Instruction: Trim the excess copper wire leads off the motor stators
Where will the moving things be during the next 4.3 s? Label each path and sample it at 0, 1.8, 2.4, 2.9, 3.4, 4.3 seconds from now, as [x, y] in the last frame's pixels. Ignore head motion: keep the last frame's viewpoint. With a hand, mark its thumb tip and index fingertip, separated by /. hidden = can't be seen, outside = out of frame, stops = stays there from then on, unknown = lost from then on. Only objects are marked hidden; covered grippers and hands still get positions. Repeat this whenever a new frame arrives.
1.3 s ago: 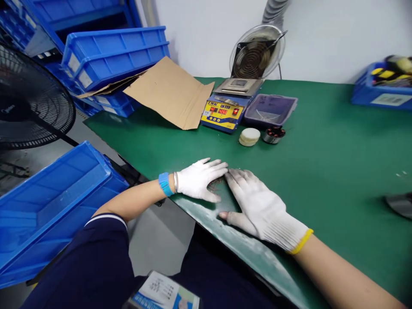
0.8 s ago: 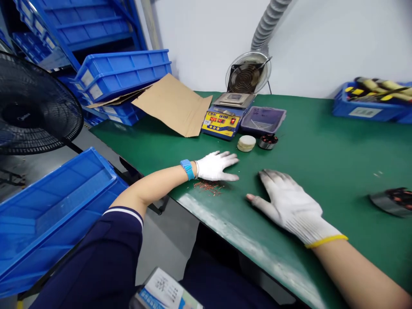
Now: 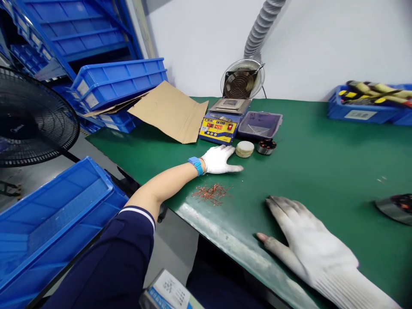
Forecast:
small purple plastic bin: [259, 126] [320, 128] [330, 130] stops
round cream-colored disc: [245, 149] [245, 149] [245, 149] [301, 173] [310, 176] [310, 176]
left hand: [243, 169]/[235, 150] [222, 150]/[219, 145] [221, 151]/[219, 146] [220, 151]/[217, 147] [213, 142]/[211, 140] [221, 144]/[219, 142]
right hand: [261, 231]/[268, 202] [288, 144]/[290, 118] [277, 171]/[271, 146] [289, 171]/[291, 162] [252, 133]/[262, 126] [243, 129]/[246, 122]

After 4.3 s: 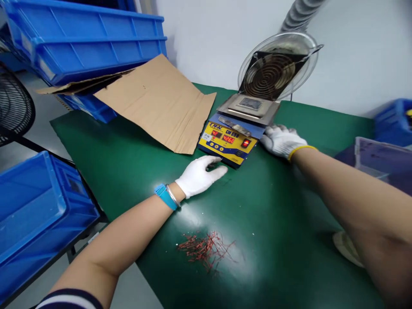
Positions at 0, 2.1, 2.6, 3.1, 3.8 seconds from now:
pile of copper wire clippings: [206, 249] [206, 249] [206, 249] [206, 249] [195, 259]
left hand: [227, 168]/[223, 161] [236, 210]/[231, 187] [248, 207]/[249, 200] [241, 196]/[246, 189] [207, 195]/[208, 182]
right hand: [255, 140]/[261, 130] [304, 208]/[301, 188] unknown

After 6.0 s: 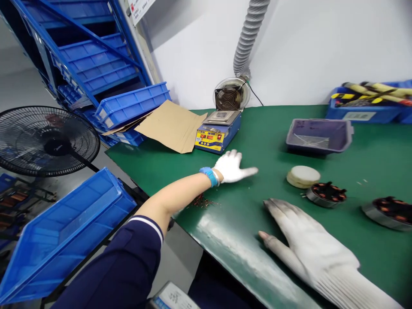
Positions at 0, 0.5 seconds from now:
left hand: [261, 173]/[242, 161] [267, 154]/[238, 148]

